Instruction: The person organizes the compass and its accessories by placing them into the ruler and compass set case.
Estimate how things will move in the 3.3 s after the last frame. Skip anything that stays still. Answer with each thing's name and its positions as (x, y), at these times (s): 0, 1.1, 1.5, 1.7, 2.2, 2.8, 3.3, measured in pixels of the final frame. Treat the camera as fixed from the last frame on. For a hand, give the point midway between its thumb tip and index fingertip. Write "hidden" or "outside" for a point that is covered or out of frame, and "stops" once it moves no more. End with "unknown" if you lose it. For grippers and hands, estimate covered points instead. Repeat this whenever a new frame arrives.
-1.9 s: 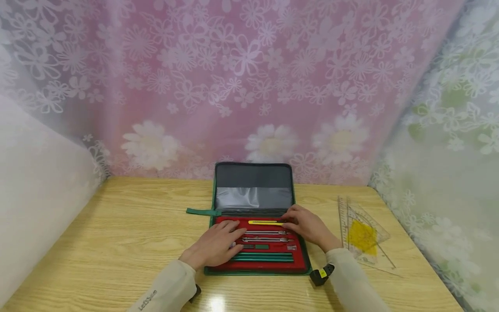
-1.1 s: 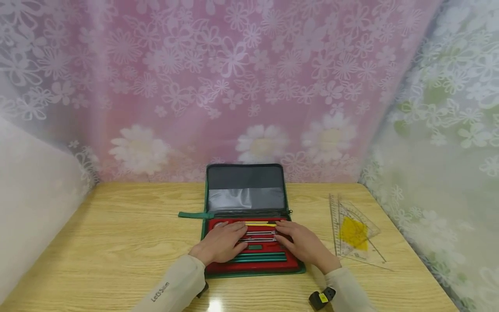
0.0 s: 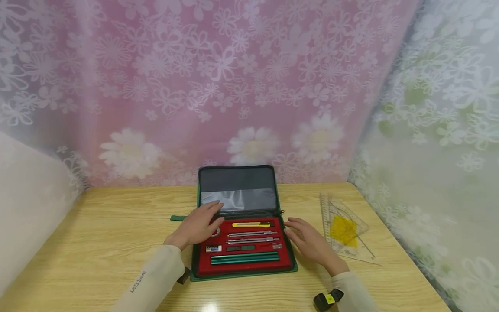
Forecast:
translucent yellow template: (343, 229) (343, 229) (342, 226) (342, 226) (347, 227) (343, 223) (295, 197)
left hand: (229, 212) (203, 182) (204, 164) (209, 166) stops
right hand: (290, 226) (344, 226) (350, 230) (350, 231) (355, 233) (356, 231) (310, 206)

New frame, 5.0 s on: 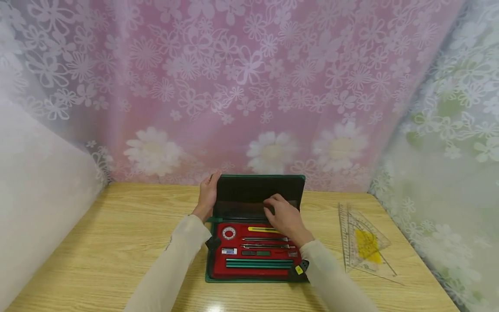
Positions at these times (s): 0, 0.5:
right hand: (269, 206) (296, 210)

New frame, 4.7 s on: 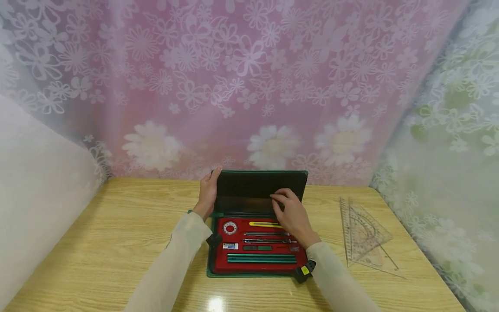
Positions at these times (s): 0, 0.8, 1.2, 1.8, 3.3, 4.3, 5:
small clear protractor: (361, 231) (361, 231) (361, 231) (365, 232) (280, 190) (262, 196) (258, 204)
right hand: (276, 199) (360, 219) (385, 234) (388, 236) (292, 191) (269, 196) (266, 203)

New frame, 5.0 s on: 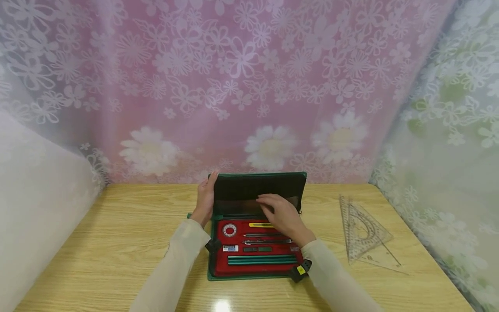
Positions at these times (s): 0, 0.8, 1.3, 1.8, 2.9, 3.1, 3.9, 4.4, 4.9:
clear set square with protractor markings: (364, 231) (364, 231) (368, 232) (375, 245) (282, 194) (272, 197) (253, 201) stops
left hand: (225, 173) (222, 180) (220, 180) (221, 180) stops
right hand: (265, 204) (377, 225) (388, 232) (393, 220) (296, 192) (284, 193) (258, 193) (263, 192) (263, 192)

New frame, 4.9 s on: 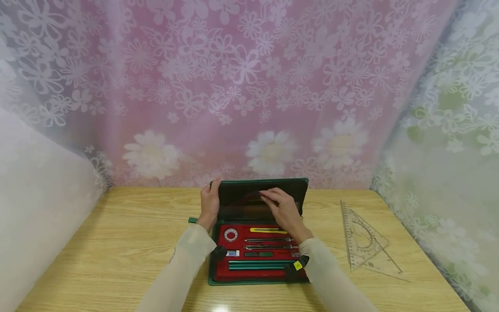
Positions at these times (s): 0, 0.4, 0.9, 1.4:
right hand: (265, 196) (272, 201) (323, 212) unknown

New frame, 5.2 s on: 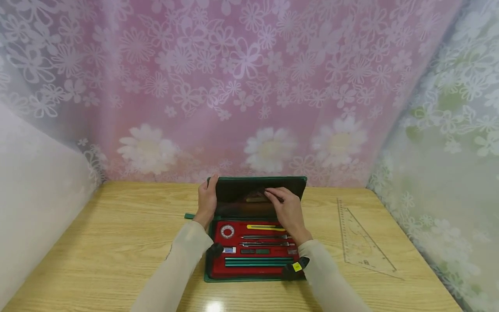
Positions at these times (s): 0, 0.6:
right hand: (270, 192) (280, 197)

